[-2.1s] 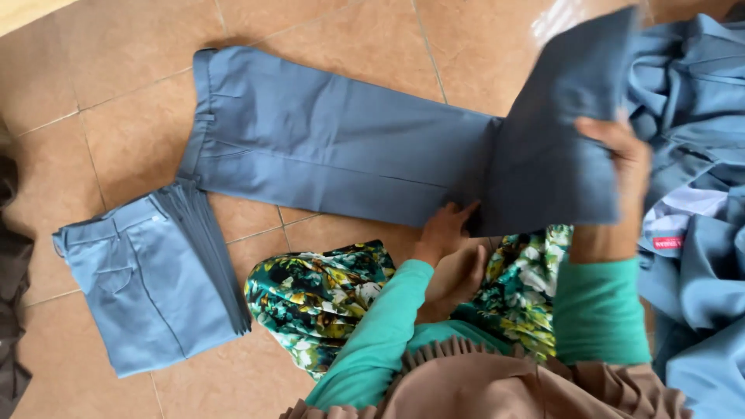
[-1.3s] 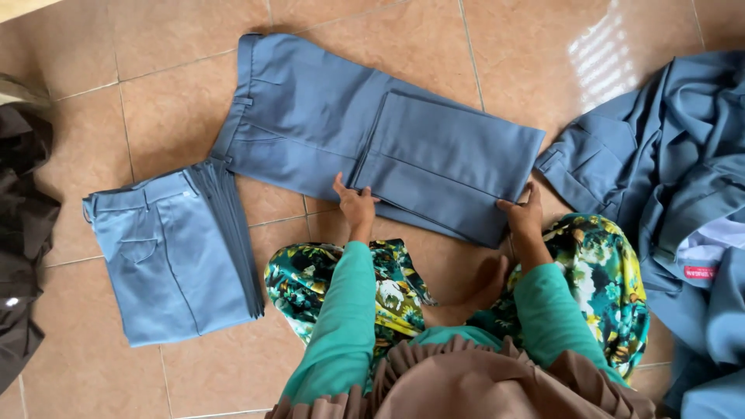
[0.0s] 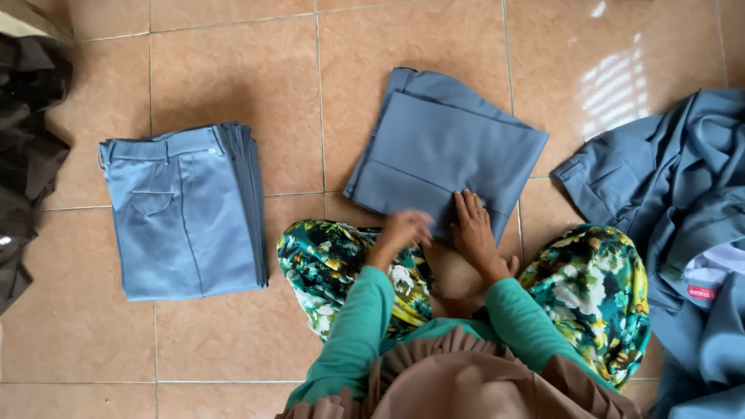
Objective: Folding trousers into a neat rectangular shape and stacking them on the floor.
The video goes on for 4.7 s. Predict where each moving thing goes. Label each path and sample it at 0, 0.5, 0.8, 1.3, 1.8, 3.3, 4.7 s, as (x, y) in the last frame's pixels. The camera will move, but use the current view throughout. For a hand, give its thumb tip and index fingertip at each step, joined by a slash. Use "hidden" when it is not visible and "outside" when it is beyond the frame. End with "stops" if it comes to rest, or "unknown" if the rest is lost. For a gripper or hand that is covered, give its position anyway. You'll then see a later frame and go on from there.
blue-grey trousers: (446, 157) (464, 156) (462, 155) (457, 160) (355, 171) (427, 150) (159, 176)
left hand: (421, 226)/(426, 221) (392, 180)/(388, 172) (394, 184)/(373, 174) (410, 197)/(387, 197) (364, 162)/(344, 156) (419, 215)/(405, 222) (166, 269)/(160, 254)
right hand: (453, 227)/(458, 192) (479, 214)/(489, 183) (478, 214)/(489, 182) (458, 237)/(473, 193) (414, 226)/(406, 217) (486, 177)/(489, 182) (238, 74)/(236, 58)

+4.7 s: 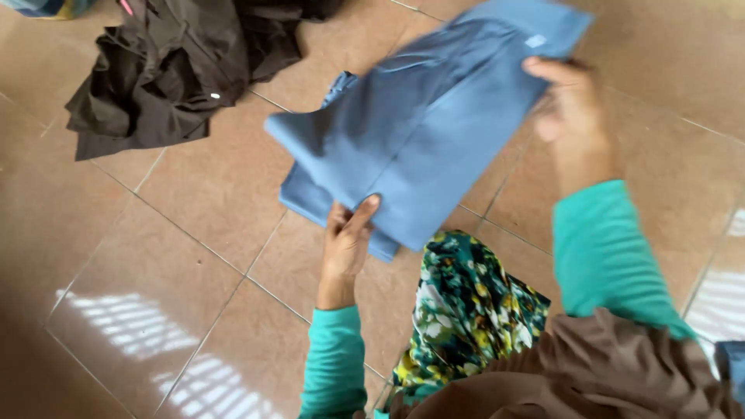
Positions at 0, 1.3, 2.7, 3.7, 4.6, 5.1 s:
blue-grey trousers: (425, 128) (362, 160) (406, 169) stops
left hand: (375, 206)/(371, 190) (396, 209)/(380, 185) (606, 295)/(614, 272) outside outside outside
right hand: (535, 72)/(536, 56) (423, 158)/(440, 127) (661, 292)/(695, 288) outside outside outside

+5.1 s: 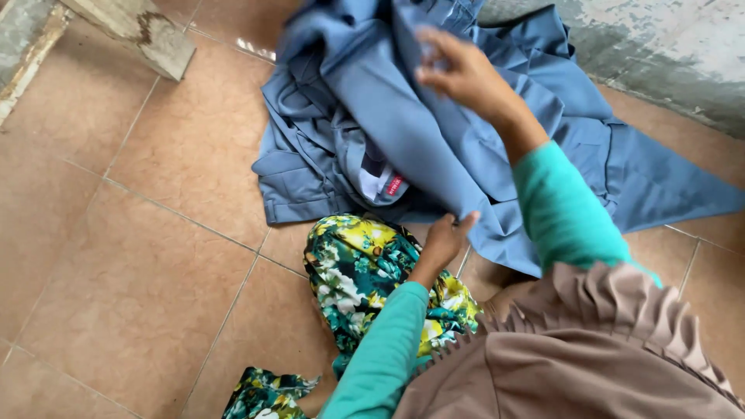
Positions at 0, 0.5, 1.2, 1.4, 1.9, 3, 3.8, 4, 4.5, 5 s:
blue-grey trousers: (448, 134) (479, 141) (341, 182) (342, 175) (320, 173) (259, 240) (269, 242) (269, 241) (207, 281) (159, 308)
left hand: (481, 220)/(458, 222) (403, 169)/(402, 185) (251, 286)/(277, 273) (290, 286)/(280, 277) (268, 287)/(264, 278) (244, 377)/(251, 381) (211, 392)/(235, 385) (233, 377)/(222, 392) outside outside
right hand: (414, 87)/(418, 38) (491, 224)/(494, 203) (295, 218)/(265, 211) (402, 225)/(355, 222) (346, 228)/(346, 209) (231, 264)/(222, 266) (287, 370)/(257, 367) (273, 353)/(253, 358) (272, 270)/(265, 279) (228, 336)/(216, 328)

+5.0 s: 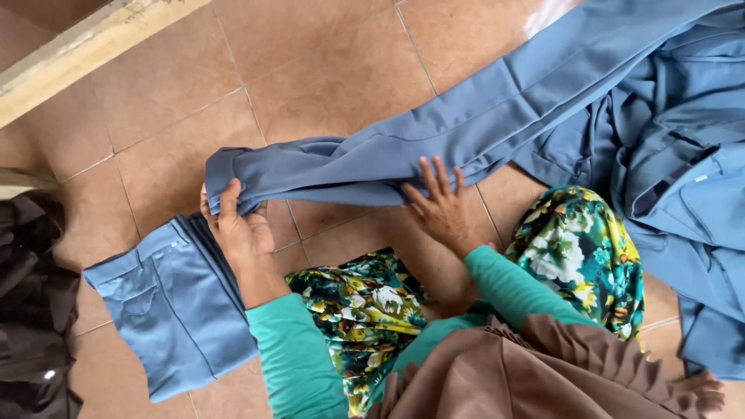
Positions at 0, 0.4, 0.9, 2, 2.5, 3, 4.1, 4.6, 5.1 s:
blue-grey trousers: (436, 140) (420, 147) (409, 157) (416, 179) (351, 155) (394, 162) (358, 188) (357, 183) (371, 182)
left hand: (234, 180)/(207, 185) (224, 214)/(199, 216) (232, 225)/(209, 228) (251, 201)/(225, 201) (155, 252)/(145, 237) (344, 195)/(361, 203) (250, 231)/(264, 236) (373, 223)/(370, 209) (401, 224)/(394, 206)
right hand: (405, 200)/(404, 186) (419, 203)/(399, 195) (382, 196)/(388, 190) (412, 237)/(404, 210) (384, 189)/(375, 184) (387, 216)/(385, 215) (497, 222)/(482, 213) (500, 179)/(531, 165) (539, 174)/(550, 145)

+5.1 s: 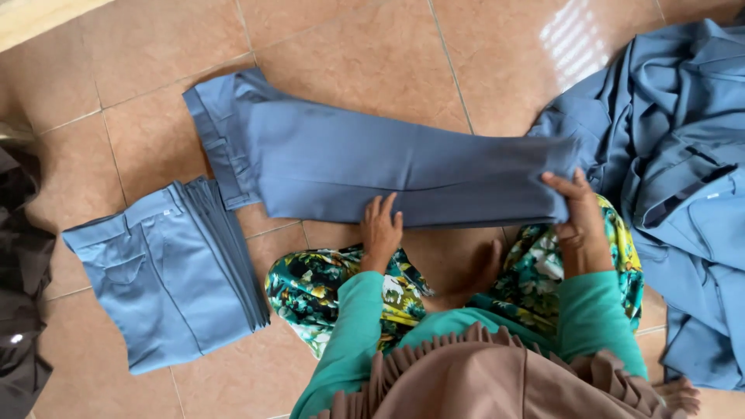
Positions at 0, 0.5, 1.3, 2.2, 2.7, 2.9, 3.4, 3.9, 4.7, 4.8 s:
blue-grey trousers: (378, 169) (433, 162) (384, 161) (423, 177) (414, 167) (406, 164) (353, 213) (394, 177) (402, 197) (400, 199)
left hand: (400, 216)/(395, 197) (485, 211)/(489, 200) (380, 203)/(367, 178) (370, 195)/(356, 200) (376, 208)/(341, 201) (382, 214)/(358, 216) (348, 224)/(336, 217) (413, 232)/(406, 237) (392, 238)/(377, 227) (373, 237)/(357, 221)
right hand: (546, 182)/(559, 155) (600, 150)/(624, 91) (500, 193)/(519, 173) (435, 198)/(441, 171) (466, 201)/(472, 164) (440, 219)/(448, 175) (420, 250)/(412, 228) (439, 235)/(453, 209) (463, 160)/(466, 156) (456, 149)/(462, 145)

